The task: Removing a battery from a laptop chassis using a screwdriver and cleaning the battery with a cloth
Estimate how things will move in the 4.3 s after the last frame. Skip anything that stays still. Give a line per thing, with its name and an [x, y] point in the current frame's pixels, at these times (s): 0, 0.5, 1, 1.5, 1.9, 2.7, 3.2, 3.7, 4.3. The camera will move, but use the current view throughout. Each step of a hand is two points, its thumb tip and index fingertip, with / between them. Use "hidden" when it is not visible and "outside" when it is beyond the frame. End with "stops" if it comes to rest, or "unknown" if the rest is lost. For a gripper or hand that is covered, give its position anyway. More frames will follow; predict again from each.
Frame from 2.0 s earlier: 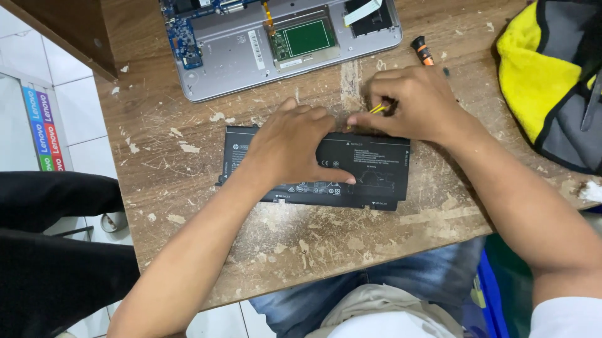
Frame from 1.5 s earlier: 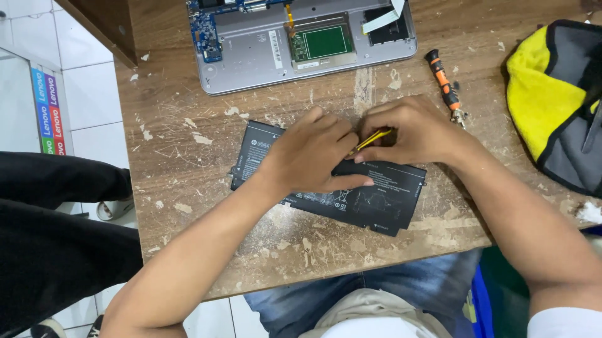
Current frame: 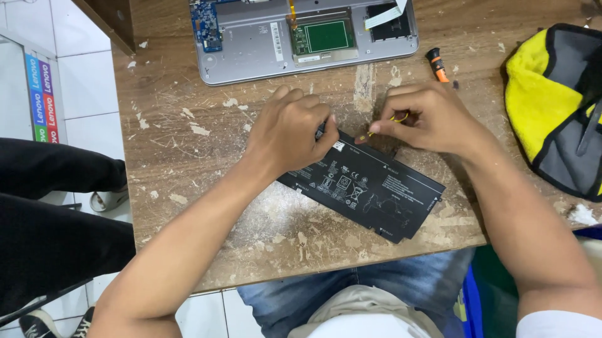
black laptop battery: [349, 177] [353, 181] [372, 161] [382, 173] [380, 175] [374, 169] [367, 158] [351, 141] [350, 155]
yellow toothbrush: [397, 119] [386, 133] [407, 114] [387, 108] [390, 99] [409, 99] [413, 133] [448, 129] [447, 156]
left hand: [331, 116]/[319, 131] [331, 117]/[319, 133] [306, 84]/[306, 109] [325, 90]/[322, 117] [328, 91]/[323, 117] [318, 84]/[317, 112] [271, 82]/[274, 102] [247, 68]/[259, 95] [236, 84]/[266, 105]
right hand: [372, 126]/[383, 129] [355, 156]/[359, 149] [377, 134]/[377, 128] [353, 112]/[350, 119] [359, 97]/[360, 99] [384, 99]/[385, 102] [400, 152]/[395, 150] [402, 159]/[430, 140] [394, 188]/[408, 176]

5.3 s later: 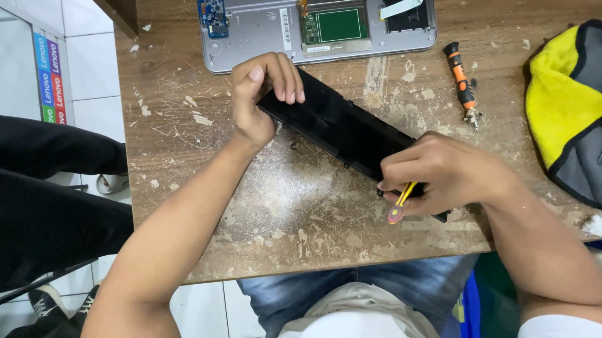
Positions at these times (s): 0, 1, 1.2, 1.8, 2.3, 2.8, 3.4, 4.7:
black laptop battery: [354, 139] [388, 129] [397, 138] [400, 141] [400, 140] [400, 142] [406, 151] [370, 178]
yellow toothbrush: [411, 186] [409, 154] [381, 137] [361, 140] [361, 148] [371, 145] [452, 92] [427, 91]
left hand: [261, 71]/[284, 100] [319, 102]/[305, 76] [332, 100]/[323, 72] [339, 108]/[339, 78] [335, 109]/[337, 78] [344, 108]/[343, 85] [351, 120]/[348, 94] [353, 116]/[351, 96]
right hand: [391, 198]/[398, 198] [393, 202]/[371, 174] [375, 141]/[356, 134] [366, 144]/[348, 134] [356, 150]/[348, 149] [371, 147]/[362, 151] [425, 82]/[439, 95] [412, 86]/[408, 85]

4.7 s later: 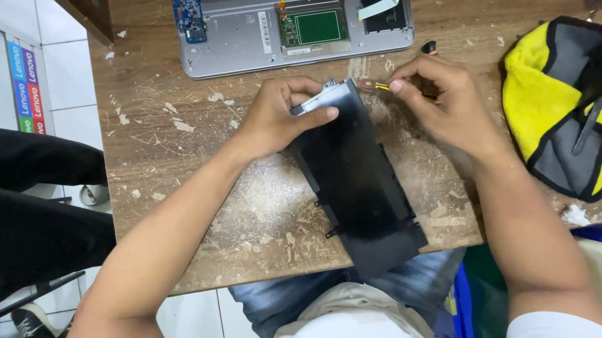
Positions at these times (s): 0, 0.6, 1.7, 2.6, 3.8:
black laptop battery: [356, 178] [356, 183] [314, 78] [325, 95] [337, 98]
yellow toothbrush: [406, 90] [396, 80] [401, 102] [415, 106] [415, 95]
left hand: [335, 117]/[333, 97] [340, 118]/[340, 97] [338, 115]/[326, 90] [342, 109]/[329, 92] [351, 124]/[344, 104]
right hand: [392, 85]/[389, 85] [374, 69]/[376, 69] [369, 103]/[384, 119] [381, 104]/[388, 127] [383, 88]/[407, 112]

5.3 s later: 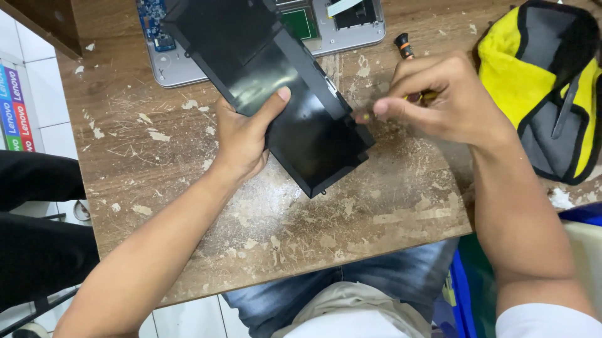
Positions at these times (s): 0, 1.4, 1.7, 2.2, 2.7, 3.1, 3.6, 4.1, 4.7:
black laptop battery: [271, 84] [273, 77] [272, 78] [243, 70] [236, 80] [240, 79] [236, 75] [236, 105] [229, 126]
yellow toothbrush: [406, 100] [396, 91] [401, 89] [378, 121] [358, 140] [369, 141] [406, 79] [373, 152] [350, 172]
left hand: [287, 93]/[273, 82] [284, 88]/[264, 74] [286, 90]/[265, 76] [241, 82]/[234, 62] [227, 75]/[231, 85] [232, 80]/[216, 92] [212, 80]/[223, 53] [159, 97]/[205, 50] [227, 86]/[253, 53]
right hand: [373, 108]/[377, 113] [367, 93]/[387, 102] [369, 89]/[381, 93] [338, 139]/[352, 130] [337, 149]/[350, 153] [350, 160]/[354, 160] [354, 129]/[388, 56] [335, 175]/[337, 146] [326, 203]/[304, 173]

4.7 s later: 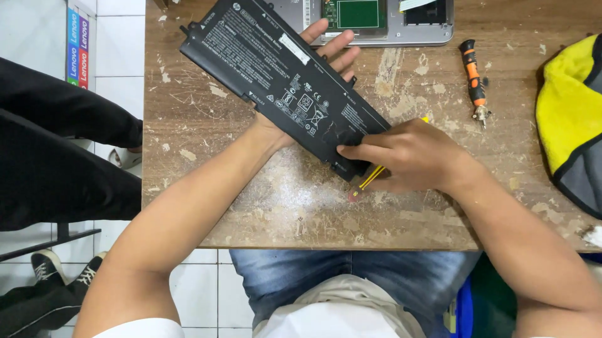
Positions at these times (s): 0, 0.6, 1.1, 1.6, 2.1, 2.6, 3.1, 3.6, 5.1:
black laptop battery: [287, 89] [294, 85] [343, 104] [361, 114] [345, 110] [352, 119] [358, 116] [358, 116] [332, 114]
yellow toothbrush: [388, 161] [400, 142] [421, 111] [441, 116] stops
yellow and grey cloth: [574, 122] [574, 122] [574, 122] [574, 122] [574, 122] [574, 122] [591, 129] [600, 153] [449, 197]
metal tweezers: outside outside outside outside outside [554, 106] [485, 82] stops
left hand: [297, 49]/[328, 24] [316, 61]/[345, 45] [333, 47]/[362, 39] [348, 53]/[353, 37] [338, 54]/[335, 42] [330, 63]/[333, 51] [333, 62]/[331, 54] [336, 66]/[330, 55] [328, 54]/[302, 46]
right hand: [357, 186]/[344, 151] [373, 160]/[383, 154] [412, 105]/[422, 88] [537, 87]/[539, 79] outside outside [520, 108]/[575, 76] outside [389, 170]/[380, 166]

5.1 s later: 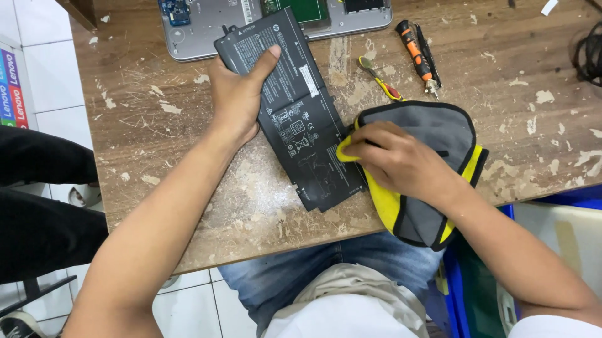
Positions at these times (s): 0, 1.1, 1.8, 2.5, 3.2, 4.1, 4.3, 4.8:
black laptop battery: [293, 111] [303, 159] [289, 156] [294, 138] stops
yellow toothbrush: [388, 88] [388, 88] [388, 88] [438, 62] [444, 55] stops
yellow and grey cloth: [419, 171] [430, 175] [442, 177] [448, 178] [437, 162] [414, 154] [424, 159] [442, 173]
metal tweezers: [428, 54] [428, 54] [428, 54] [444, 45] [459, 35] stops
orange and black screwdriver: [418, 56] [418, 56] [418, 56] [434, 42] [450, 33] stops
left hand: [276, 51]/[250, 47] [263, 110]/[230, 109] [316, 205]/[318, 125] [332, 178]/[314, 98] [343, 175]/[339, 98] [342, 175]/[322, 85] [341, 177]/[323, 88] [343, 174]/[338, 95]
right hand: [358, 155]/[348, 154] [372, 166]/[360, 161] [385, 149]/[374, 138] [409, 112]/[410, 106] [379, 113]/[375, 108] [357, 115]/[344, 111] [371, 114]/[361, 109] [383, 144]/[368, 142]

